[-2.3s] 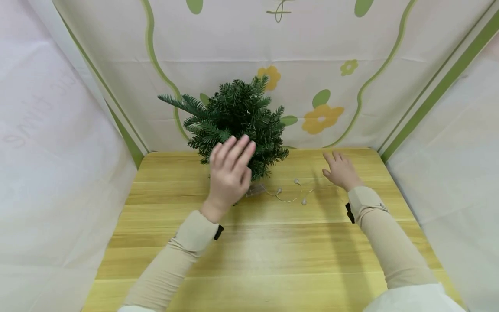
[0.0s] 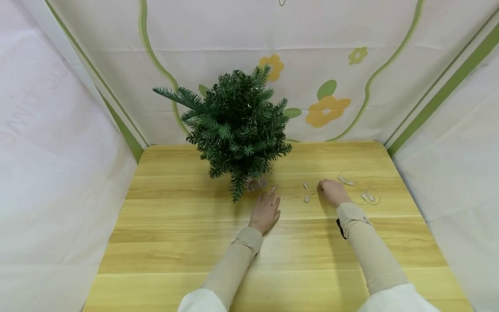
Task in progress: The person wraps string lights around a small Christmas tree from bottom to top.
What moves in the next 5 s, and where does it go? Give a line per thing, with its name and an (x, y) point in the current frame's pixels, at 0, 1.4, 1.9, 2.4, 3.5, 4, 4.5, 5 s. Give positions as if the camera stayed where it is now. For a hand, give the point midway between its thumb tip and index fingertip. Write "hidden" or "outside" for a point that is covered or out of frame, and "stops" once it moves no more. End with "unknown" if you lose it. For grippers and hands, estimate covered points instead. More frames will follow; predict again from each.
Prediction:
white bulb string lights: (310, 192) (311, 197) (310, 193) (312, 187) (305, 196) (301, 204) (294, 206) (290, 203)
left hand: (280, 206) (280, 207) (280, 207) (279, 205) (287, 203) (291, 179) (293, 183) (286, 186)
right hand: (321, 191) (334, 195) (348, 181) (351, 175) (327, 178) (315, 182) (302, 184) (301, 185)

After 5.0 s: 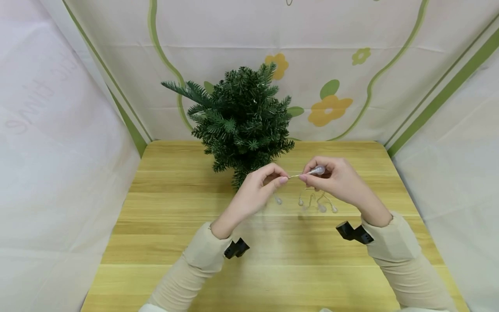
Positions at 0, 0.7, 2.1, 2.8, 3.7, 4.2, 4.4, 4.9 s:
white bulb string lights: (300, 183) (297, 175) (307, 176) (298, 176) (289, 170) (288, 158) (288, 148) (288, 130)
left hand: (289, 180) (279, 167) (277, 162) (296, 168) (279, 164) (266, 148) (257, 139) (249, 136)
right hand: (304, 179) (310, 172) (324, 153) (310, 157) (305, 166) (322, 167) (333, 163) (349, 132)

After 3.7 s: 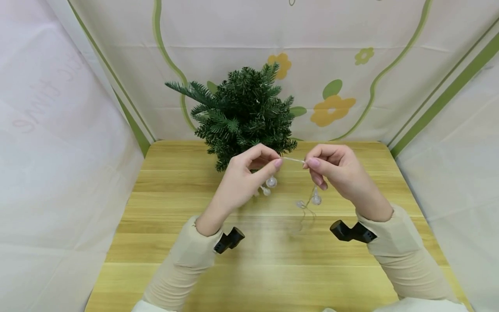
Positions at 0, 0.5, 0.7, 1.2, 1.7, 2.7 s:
white bulb string lights: (292, 169) (291, 157) (291, 147) (291, 129) (277, 112) (244, 102)
left hand: (282, 163) (270, 148) (260, 139) (253, 136) (222, 119) (185, 112)
right hand: (308, 166) (325, 166) (336, 162) (352, 132) (350, 112) (362, 57)

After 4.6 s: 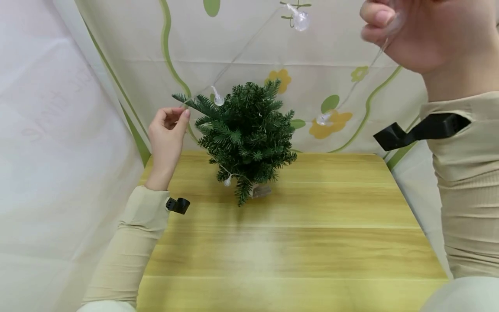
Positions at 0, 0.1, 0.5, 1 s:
white bulb string lights: hidden (213, 92) (231, 94) (240, 76)

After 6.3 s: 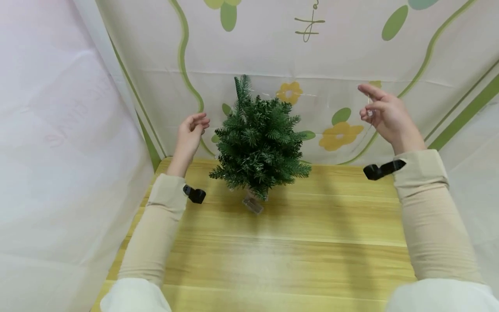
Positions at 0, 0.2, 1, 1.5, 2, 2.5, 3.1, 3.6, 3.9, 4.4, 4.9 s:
white bulb string lights: hidden (298, 104) (307, 140) (309, 143) (315, 146) (314, 149) (312, 152) (309, 150) (311, 151) (312, 146) (309, 143)

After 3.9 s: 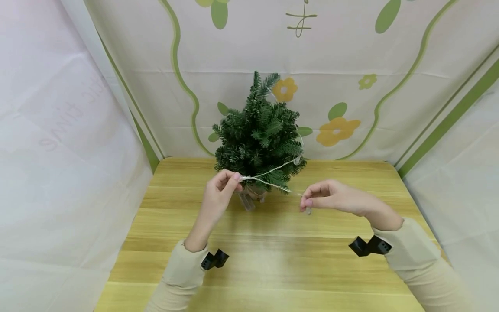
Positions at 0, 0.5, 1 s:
white bulb string lights: (282, 165) (283, 160) (278, 154)
left hand: (239, 180) (235, 172) (231, 163)
right hand: (305, 208) (327, 174) (314, 119)

